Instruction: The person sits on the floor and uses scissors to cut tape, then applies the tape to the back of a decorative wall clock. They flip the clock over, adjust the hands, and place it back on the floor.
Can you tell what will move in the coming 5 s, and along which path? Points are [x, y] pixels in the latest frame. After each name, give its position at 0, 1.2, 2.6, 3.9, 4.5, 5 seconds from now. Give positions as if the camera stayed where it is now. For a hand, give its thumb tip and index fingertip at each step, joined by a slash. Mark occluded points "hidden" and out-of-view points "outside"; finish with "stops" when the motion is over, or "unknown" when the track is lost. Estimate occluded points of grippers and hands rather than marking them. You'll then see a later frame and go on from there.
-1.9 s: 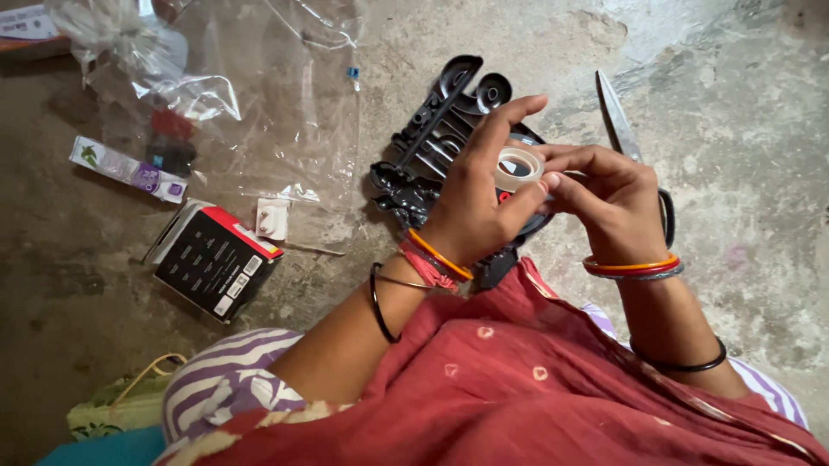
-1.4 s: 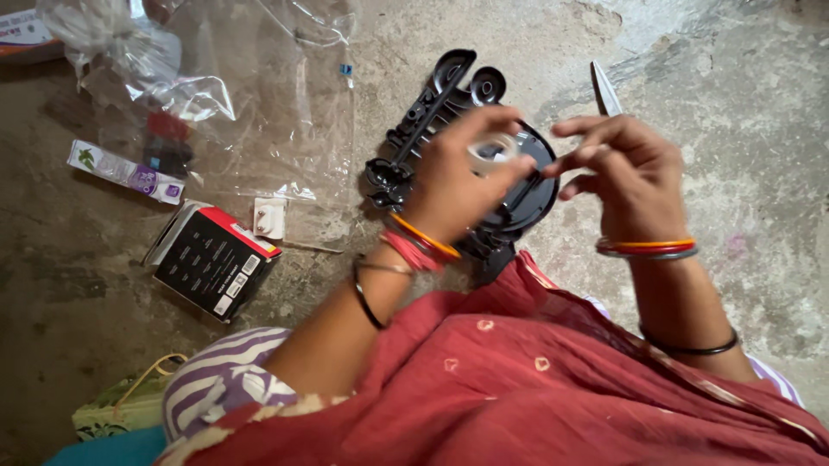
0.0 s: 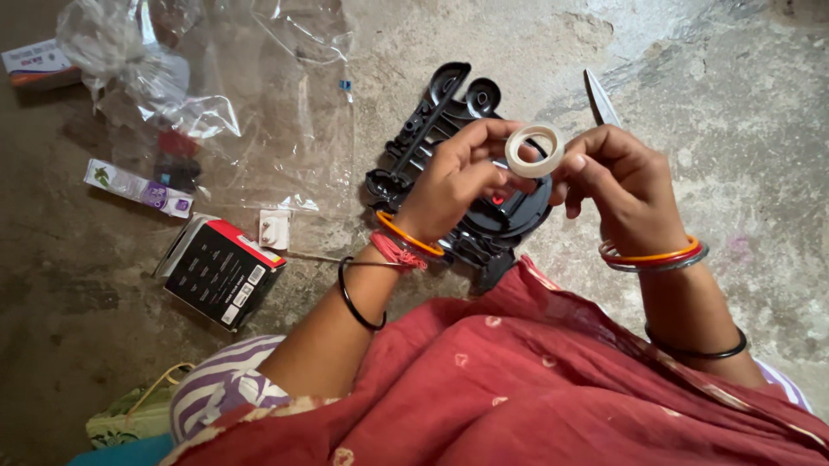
roll of clear tape: [534, 150] [491, 200] [494, 197] [504, 176] [504, 172] [525, 172]
left hand: [499, 165]/[522, 133] [500, 197]/[535, 169] [534, 194]/[528, 180] [515, 179]/[545, 158] [518, 178]/[538, 152] [524, 185]/[530, 159]
right hand: [578, 158]/[567, 163] [569, 171]/[562, 167] [567, 171]/[563, 161] [545, 184]/[538, 175] [560, 170]/[550, 172] [591, 157]/[601, 133]

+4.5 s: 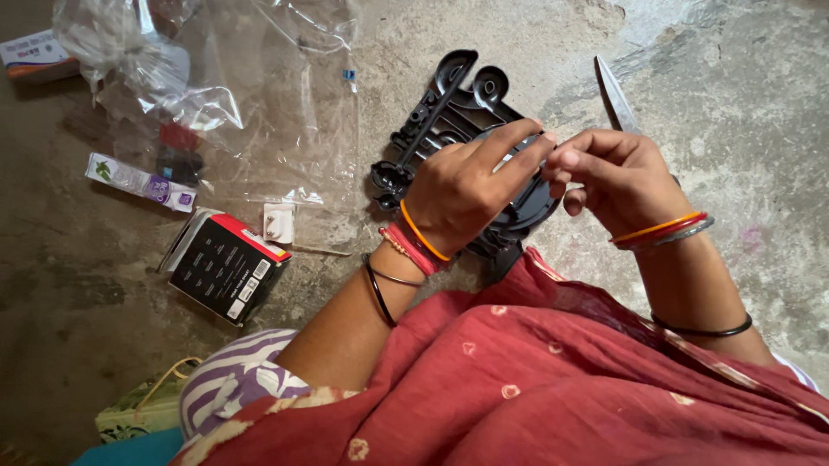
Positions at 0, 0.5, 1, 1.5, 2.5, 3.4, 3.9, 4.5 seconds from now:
roll of clear tape: [509, 159] [531, 159] hidden hidden hidden hidden hidden hidden
left hand: [524, 166]/[545, 138] [530, 173]/[537, 146] [530, 166]/[538, 152] [532, 153]/[536, 144] [532, 155]/[530, 154] [544, 141]/[550, 136] [539, 139]/[548, 135] [539, 136]/[547, 131]
right hand: [568, 157]/[558, 159] [601, 143]/[612, 117] [577, 140]/[595, 122] [567, 135]/[586, 120] [566, 141]/[582, 129] [566, 145]/[580, 139] [554, 167]/[564, 165] [555, 161]/[561, 159]

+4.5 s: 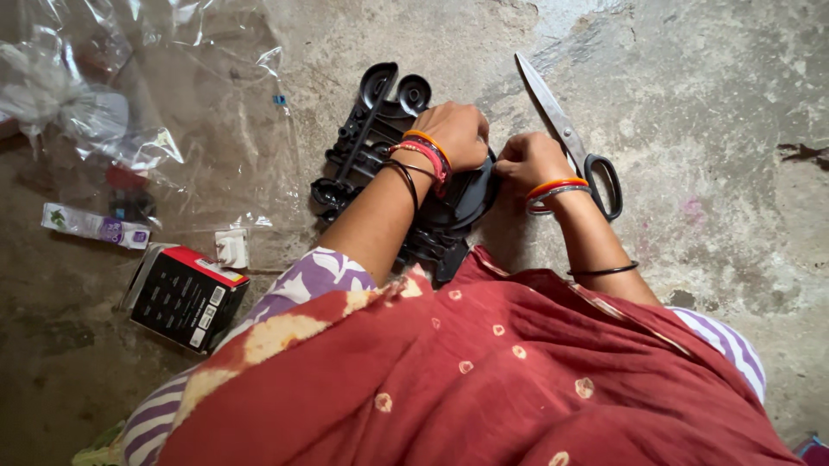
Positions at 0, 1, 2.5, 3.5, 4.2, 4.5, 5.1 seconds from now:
decorative wall clock with black back: [409, 170] [401, 176] [394, 193] [387, 191] stops
roll of clear tape: hidden [462, 161] hidden [435, 172] [445, 173] [445, 172] [447, 164]
black-handled scissors: [571, 140] [571, 140] [571, 140] [571, 140] [570, 150] [567, 152] [570, 218]
left hand: [475, 146]/[483, 141] [463, 146]/[473, 142] [446, 167]/[456, 160] [435, 176]/[437, 158] [448, 179]/[451, 160] [449, 176]/[448, 159] [454, 164]/[448, 148]
right hand: [499, 167]/[506, 165] [493, 146]/[503, 143] [466, 163]/[472, 176] [467, 165]/[473, 178] [585, 220]/[595, 195] [574, 228]/[597, 190] [610, 242]/[592, 254]

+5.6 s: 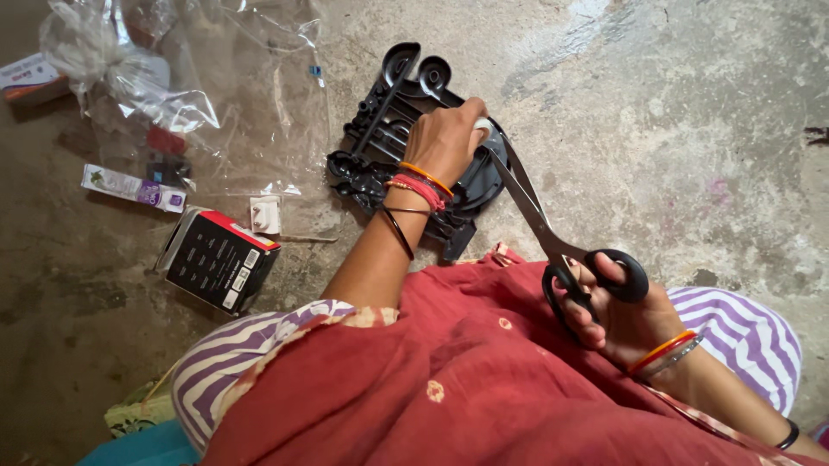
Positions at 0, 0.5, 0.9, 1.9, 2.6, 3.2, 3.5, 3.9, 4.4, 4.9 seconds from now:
roll of clear tape: [481, 128] [482, 129] [483, 131] [487, 91] [479, 87] [480, 98] [485, 100] [464, 105] [464, 125] [455, 110]
black-handled scissors: [549, 238] [545, 234] [541, 231] [581, 133] stops
left hand: [486, 129]/[480, 113] [486, 128]/[478, 117] [488, 129]/[480, 114] [496, 87]/[488, 66] [490, 81]/[482, 59] [487, 94]/[483, 73] [492, 96]/[488, 76] [470, 96]/[464, 82] [468, 118]/[462, 116] [459, 106]/[455, 102]
right hand: [607, 257]/[563, 288] [600, 251]/[570, 276] [588, 247]/[563, 264] [548, 150]/[554, 145] [490, 144]/[517, 141] [509, 132]/[517, 131] [507, 132]/[515, 133] [521, 146]/[525, 155] [515, 150]/[519, 153] [528, 117]/[523, 130]

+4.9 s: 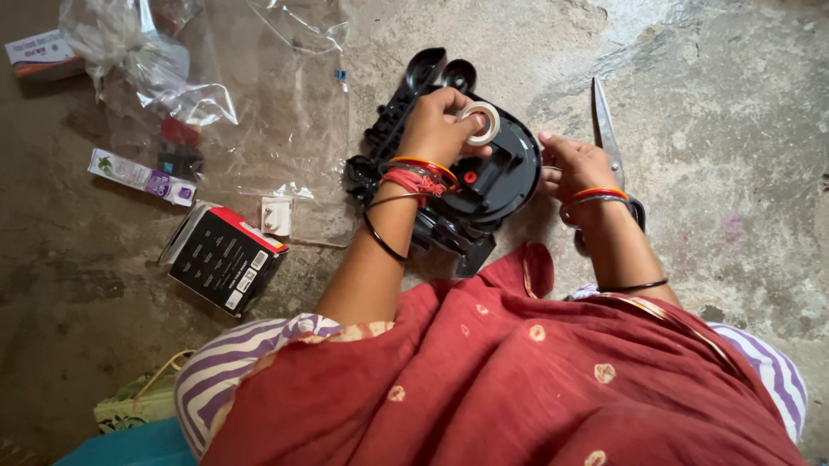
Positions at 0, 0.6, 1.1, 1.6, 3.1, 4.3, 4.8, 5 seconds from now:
decorative wall clock with black back: [447, 159] [461, 144] [564, 30] [529, 107] [525, 93] stops
roll of clear tape: [478, 123] [485, 106] [457, 36] [445, 34] [512, 99] hidden hidden hidden
left hand: [483, 119]/[478, 115] [489, 96]/[486, 91] [456, 21]/[456, 11] [441, 25]/[438, 15] [499, 101]/[525, 75] [464, 204]/[480, 175] [472, 203]/[475, 188] [474, 201]/[475, 186]
right hand: [548, 136]/[541, 148] [560, 116]/[525, 117] [575, 134]/[596, 104] [483, 187]/[487, 154] [557, 117]/[548, 114] [506, 151]/[515, 145] [499, 161]/[512, 153] [498, 161]/[511, 150]

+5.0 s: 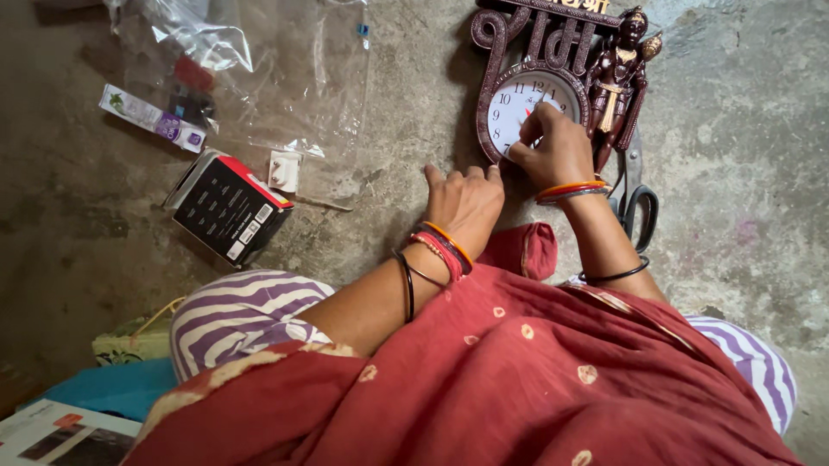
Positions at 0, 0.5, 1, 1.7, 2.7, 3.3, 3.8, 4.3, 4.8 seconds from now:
decorative wall clock with black back: [554, 80] [554, 80] [554, 80] [554, 80] [559, 86] [577, 85] [583, 75] [582, 73] [576, 71]
left hand: [484, 188]/[488, 172] [484, 195]/[492, 163] [486, 196]/[489, 168] [488, 194]/[493, 164] [481, 179]/[485, 171] [465, 212]/[472, 200] [523, 172]/[472, 188] [530, 184]/[530, 175] [544, 162]/[525, 171]
right hand: [515, 148]/[531, 138] [512, 150]/[516, 145] [506, 149]/[514, 152] [502, 157]/[517, 156] [504, 174]/[520, 163] [493, 177]/[519, 161] [536, 164]/[548, 151] [560, 148]/[573, 139] [562, 147]/[575, 136]

